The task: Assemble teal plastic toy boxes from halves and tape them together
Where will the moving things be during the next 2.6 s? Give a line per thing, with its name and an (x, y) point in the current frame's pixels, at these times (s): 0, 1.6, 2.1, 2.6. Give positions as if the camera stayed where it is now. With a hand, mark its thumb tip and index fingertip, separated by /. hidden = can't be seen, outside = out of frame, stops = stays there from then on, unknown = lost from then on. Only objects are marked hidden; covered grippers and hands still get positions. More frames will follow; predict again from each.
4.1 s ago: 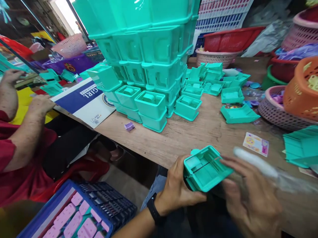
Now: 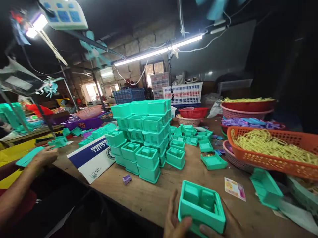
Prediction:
assembled teal toy box: (201, 208) outside (187, 197) (167, 167)
left hand: (196, 221)/(176, 186) outside/(214, 216) unknown
right hand: (197, 220)/(202, 192) (233, 219)/(207, 214) unknown

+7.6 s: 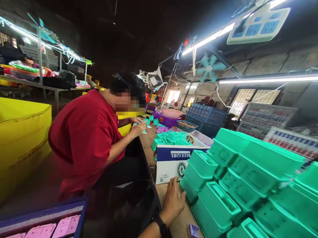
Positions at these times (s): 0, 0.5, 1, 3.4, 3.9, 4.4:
stack of teal toy boxes: (248, 188) (253, 208) (244, 195) (248, 189) (251, 186) (251, 186)
small purple plastic piece: (194, 231) (194, 231) (194, 231) (194, 231) (194, 231) outside
left hand: (187, 194)/(181, 179) (193, 193)/(182, 169) (198, 199)/(184, 167) (209, 201)/(191, 168) (205, 201)/(195, 185) outside

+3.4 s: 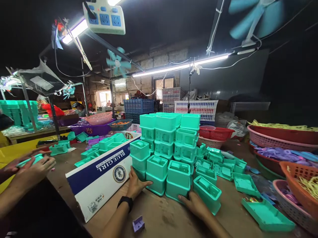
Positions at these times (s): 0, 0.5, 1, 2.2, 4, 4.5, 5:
small purple plastic piece: (138, 225) (138, 225) (153, 231) hidden hidden hidden hidden
teal box half with inner recess: (245, 184) (245, 184) (245, 184) (245, 184) (245, 184) (249, 202) outside
teal box half shell: (267, 216) (267, 216) (267, 216) (267, 216) (267, 216) (284, 234) outside
left hand: (151, 181)/(131, 164) (145, 186)/(137, 178) (158, 236)/(156, 226) (212, 204)/(212, 200) outside/(233, 234) (227, 230)/(223, 211) (235, 237)/(232, 231)
right hand: (178, 195)/(178, 187) (202, 214)/(195, 204) outside outside (213, 169)/(213, 165) (268, 227)/(247, 211) outside

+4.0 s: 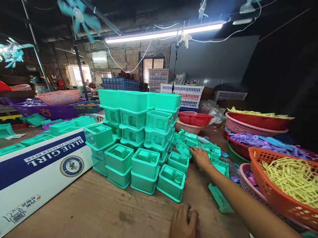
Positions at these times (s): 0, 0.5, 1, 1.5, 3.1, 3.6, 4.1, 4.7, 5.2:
teal box half with inner recess: (221, 169) (215, 186) outside outside outside outside outside outside outside
teal box half shell: (220, 198) (235, 216) outside outside hidden hidden outside outside outside
left hand: (190, 221)/(195, 215) (189, 215)/(189, 197) (194, 227)/(193, 220) outside outside/(164, 219) (169, 210)/(163, 194) outside outside unknown
right hand: (188, 155)/(188, 150) (227, 209)/(211, 195) outside outside unknown

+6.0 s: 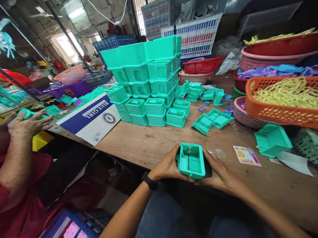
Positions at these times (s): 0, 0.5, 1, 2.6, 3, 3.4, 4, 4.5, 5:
teal box half with inner recess: (184, 160) (183, 160) (181, 157) (190, 162) (193, 161) (196, 163) stops
teal box half shell: (198, 161) (195, 163) (194, 163) (199, 171) (201, 169) (205, 172) stops
left hand: (197, 183)/(189, 147) (196, 186)/(189, 147) (202, 183)/(179, 149) (200, 184)/(186, 156) (200, 184)/(187, 156) (201, 187)/(189, 158) (201, 188)/(190, 158) (202, 189)/(189, 154) (198, 186)/(189, 161)
right hand: (196, 179)/(199, 144) (188, 179)/(201, 146) (186, 174)/(204, 149) unknown

